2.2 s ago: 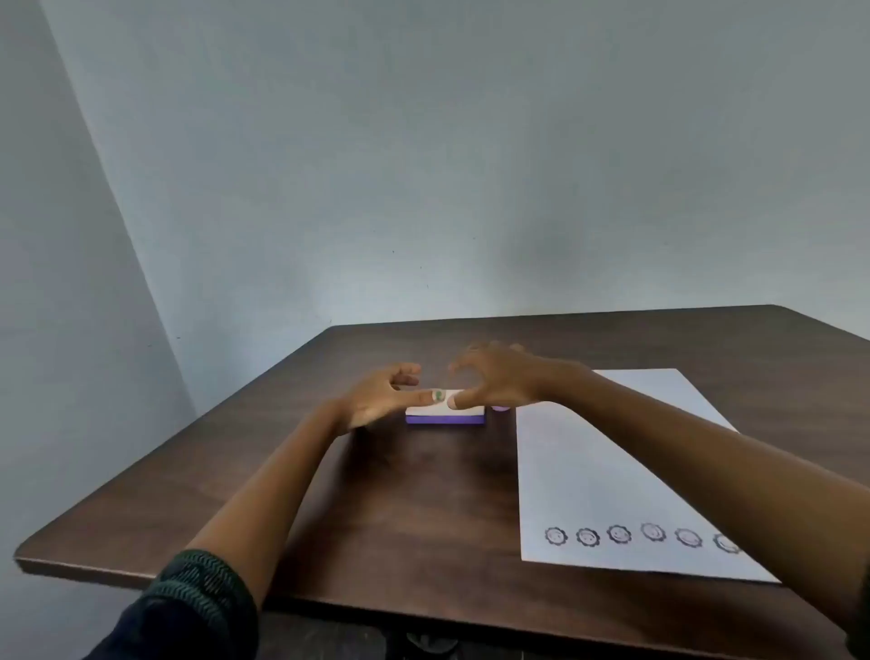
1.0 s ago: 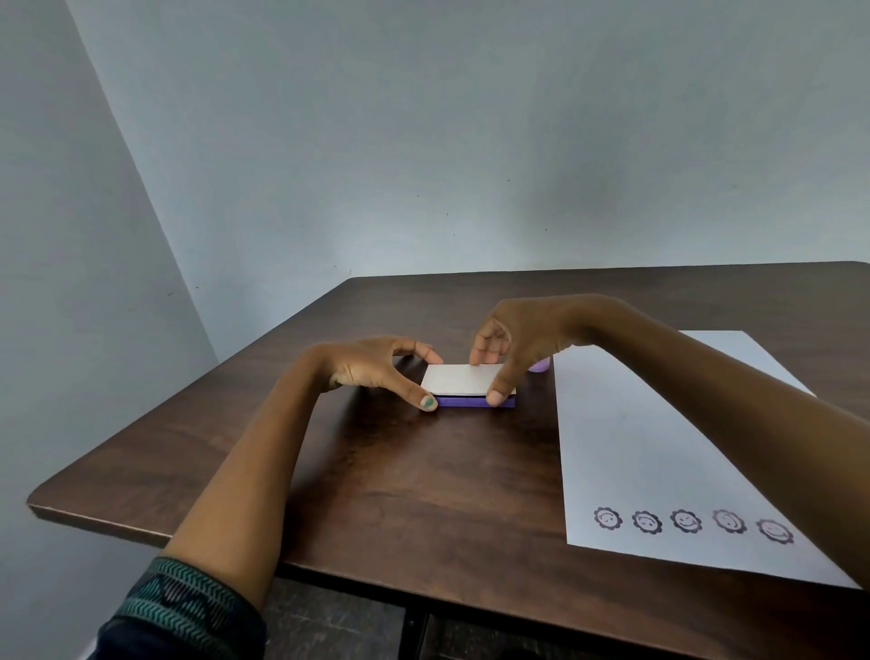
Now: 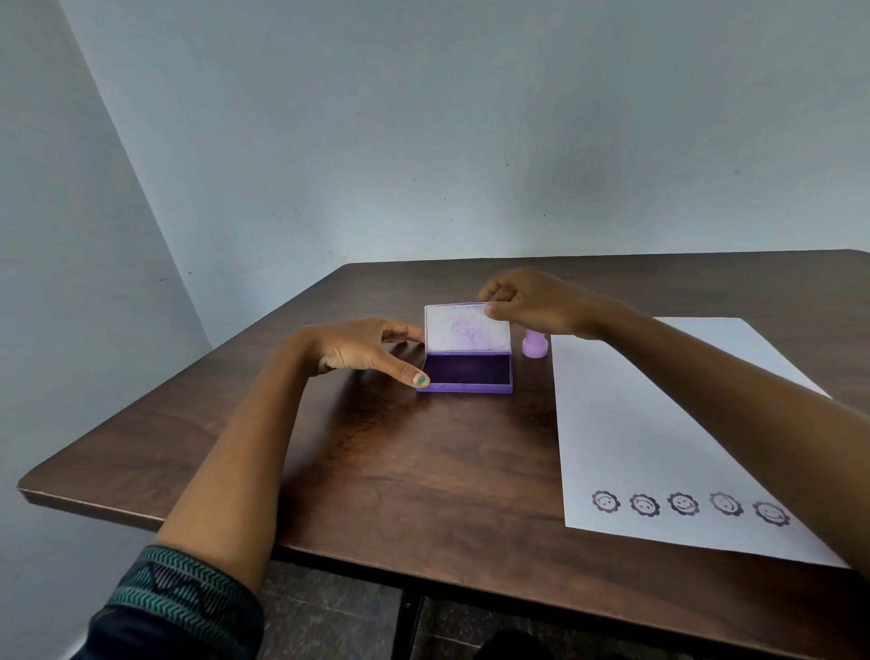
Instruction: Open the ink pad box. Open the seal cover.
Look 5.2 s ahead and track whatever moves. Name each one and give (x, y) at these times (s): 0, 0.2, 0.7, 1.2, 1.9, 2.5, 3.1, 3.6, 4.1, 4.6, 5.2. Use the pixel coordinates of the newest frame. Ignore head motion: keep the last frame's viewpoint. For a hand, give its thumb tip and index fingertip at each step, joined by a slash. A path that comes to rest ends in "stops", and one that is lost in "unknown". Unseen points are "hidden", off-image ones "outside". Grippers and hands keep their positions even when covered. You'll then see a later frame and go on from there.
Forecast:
small pink stamp: (534, 344) (534, 344) (534, 344) (534, 344) (534, 337) (529, 332) (566, 274) (582, 271) (578, 262) (586, 257) (588, 261)
pink stamp cap with yellow smiley: hidden hidden hidden hidden hidden hidden (547, 276) (568, 271) (562, 262) (541, 305) (541, 355)
left hand: (427, 383)/(446, 344) (426, 388)/(442, 340) (423, 389)/(448, 338) (420, 391)/(441, 354) (414, 389)/(439, 353) (409, 382)/(434, 343) (556, 298)/(552, 264) (574, 283)/(570, 253) (561, 265)/(558, 245) (551, 313)/(549, 302) (550, 347)/(544, 341)
right hand: (487, 308)/(480, 309) (489, 313)/(495, 323) (473, 325)/(491, 343) (475, 325)/(512, 343) (523, 344)/(519, 338) (518, 338)/(516, 328) (570, 278)/(548, 269) (593, 276)/(562, 262) (585, 269)/(564, 252) (594, 266)/(579, 248) (598, 270)/(577, 254)

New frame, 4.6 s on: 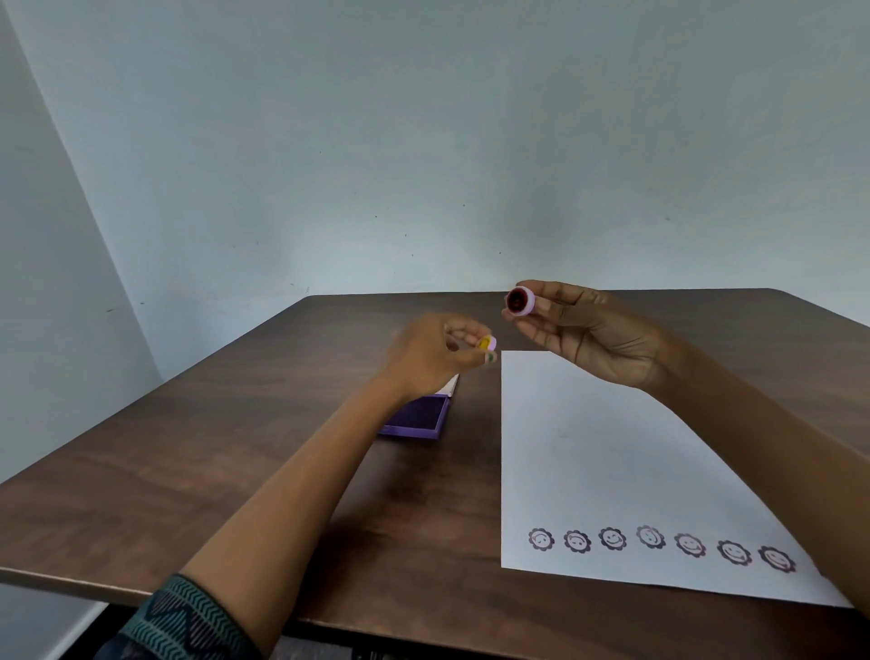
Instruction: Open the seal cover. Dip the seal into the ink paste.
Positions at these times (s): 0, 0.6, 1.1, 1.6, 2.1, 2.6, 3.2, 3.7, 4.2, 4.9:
purple ink pad box with white lid: (423, 412) (423, 412) (423, 412) (423, 412) (423, 412) (398, 413) (396, 415) (395, 418) (390, 423) (384, 425)
small pink stamp: (522, 301) (523, 305) (530, 305) (488, 321) (406, 366) (373, 387) (372, 391) stops
pink stamp cap with yellow smiley: (487, 343) (489, 391) (483, 387) (475, 386) stops
left hand: (497, 350)/(496, 340) (498, 383)/(494, 376) (489, 374)/(486, 369) (377, 345)/(388, 330) (348, 430)/(368, 387) (354, 431)/(372, 390) stops
right hand: (534, 307)/(519, 290) (536, 311)/(516, 296) (534, 289)/(532, 291) (492, 313)/(484, 308) (404, 360)/(410, 353) (370, 386)/(368, 374) (365, 385)/(364, 376) (365, 383)/(363, 381) (369, 389)/(377, 395) (370, 394)/(370, 397)

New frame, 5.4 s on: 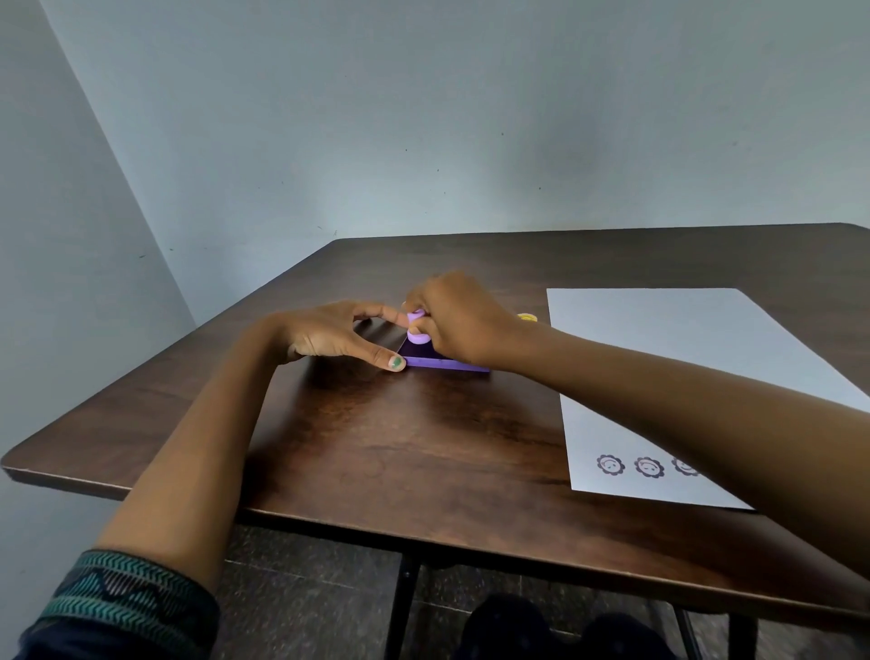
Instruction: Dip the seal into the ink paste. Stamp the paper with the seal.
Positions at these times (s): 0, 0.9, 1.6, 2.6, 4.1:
purple ink pad box with white lid: (440, 357) (483, 346) stops
small pink stamp: (417, 328) (494, 251) (821, 291) outside (851, 448)
left hand: (402, 369)/(419, 331) (406, 342)/(416, 295) (763, 378)/(725, 333) (697, 415)/(670, 352) (697, 418)/(670, 352)
right hand: (421, 323)/(419, 330) (506, 241)/(491, 241) outside/(808, 271) (854, 428)/(832, 411) (815, 452)/(831, 437)

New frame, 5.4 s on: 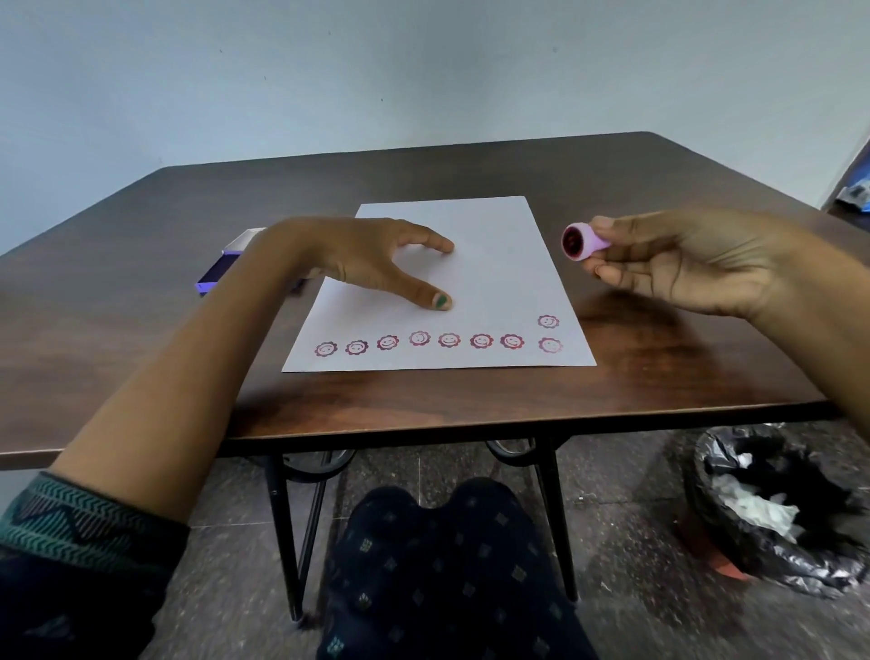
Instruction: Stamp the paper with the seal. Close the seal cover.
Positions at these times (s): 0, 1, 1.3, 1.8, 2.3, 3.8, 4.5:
small pink stamp: (583, 241) (403, 135) (412, 146) (413, 151) (408, 143) (405, 150) (404, 154)
pink stamp cap with yellow smiley: hidden (328, 236) (331, 241) (331, 240) (364, 133) (388, 146) (385, 149)
left hand: (454, 298)/(459, 250) (335, 160)/(338, 166) (345, 225)/(341, 213) (343, 227)/(334, 229) (365, 141)/(373, 130) (386, 154)/(390, 140) (385, 157)/(390, 145)
right hand: (603, 227)/(599, 232) (403, 127)/(404, 125) (415, 135)/(418, 132) (414, 139)/(416, 138) (411, 138)/(411, 127) (405, 152)/(401, 137) (405, 155)/(403, 140)

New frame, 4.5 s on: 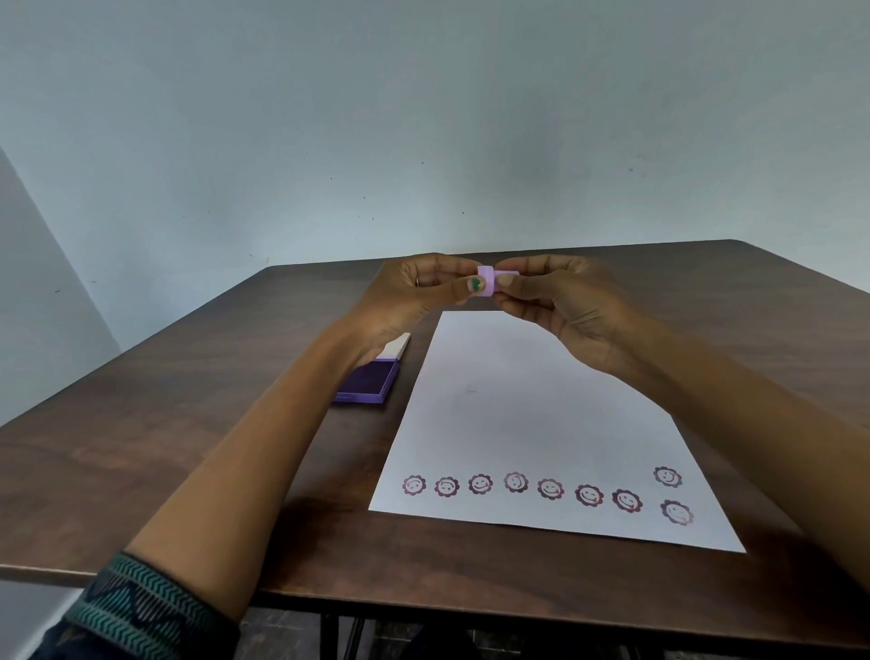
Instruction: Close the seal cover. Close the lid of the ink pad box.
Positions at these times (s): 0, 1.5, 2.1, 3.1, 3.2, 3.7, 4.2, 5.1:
purple ink pad box with white lid: (371, 373) (371, 373) (371, 373) (366, 371) (364, 370) (350, 371) (339, 387) (343, 380)
small pink stamp: (498, 280) (437, 333) (439, 343) stops
left hand: (479, 283)/(483, 271) (365, 323)/(359, 327) (330, 313)/(324, 341) (303, 397)/(330, 324) (301, 405)/(328, 322) (302, 395)/(340, 333) (288, 390)/(329, 347) (301, 407)/(328, 361)
right hand: (498, 283)/(498, 269) (437, 338)/(427, 328) (405, 319)/(416, 332) (399, 312)/(396, 316) (397, 310)/(395, 313) (368, 303)/(361, 302) (341, 370)/(333, 359) (346, 400)/(350, 357)

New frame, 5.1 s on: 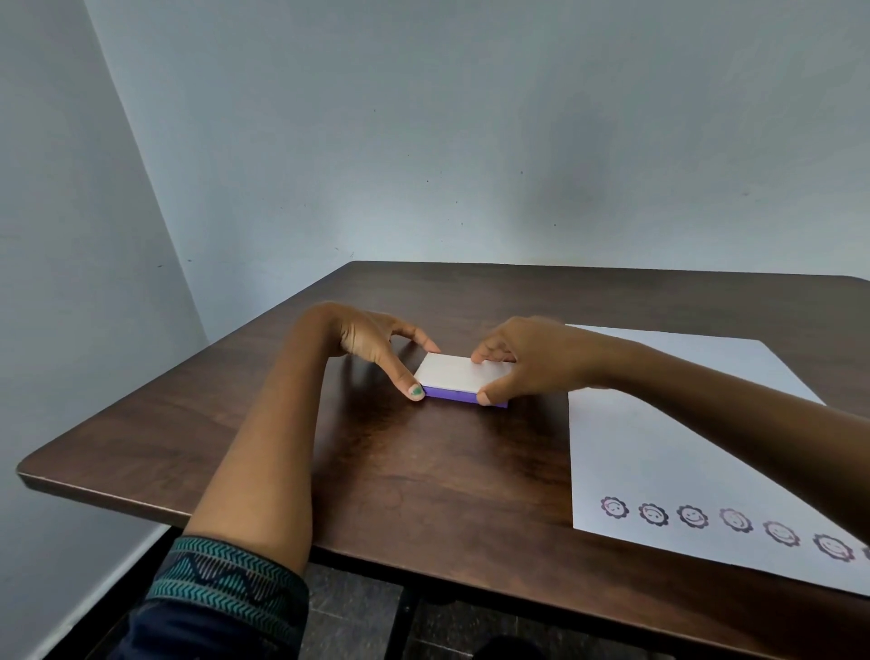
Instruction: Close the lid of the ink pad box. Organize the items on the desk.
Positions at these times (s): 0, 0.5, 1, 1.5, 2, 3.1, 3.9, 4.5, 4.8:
purple ink pad box with white lid: (461, 378) (465, 375) (465, 375) (465, 375) (465, 375) (471, 351) (478, 346) (481, 334) (482, 328)
left hand: (423, 399)/(443, 358) (439, 384)/(451, 346) (478, 302)/(479, 305) (434, 290)/(442, 285) (441, 381)/(411, 352) (456, 356)/(428, 341) (470, 374)/(472, 337) (475, 362)/(476, 332) (502, 363)/(497, 341)
right hand: (474, 398)/(469, 356) (478, 385)/(472, 335) (493, 281)/(486, 282) (488, 266)/(482, 256) (514, 300)/(511, 291) (508, 387)/(514, 356) (545, 326)/(552, 342) (542, 336)/(546, 330) (633, 352)/(639, 322)

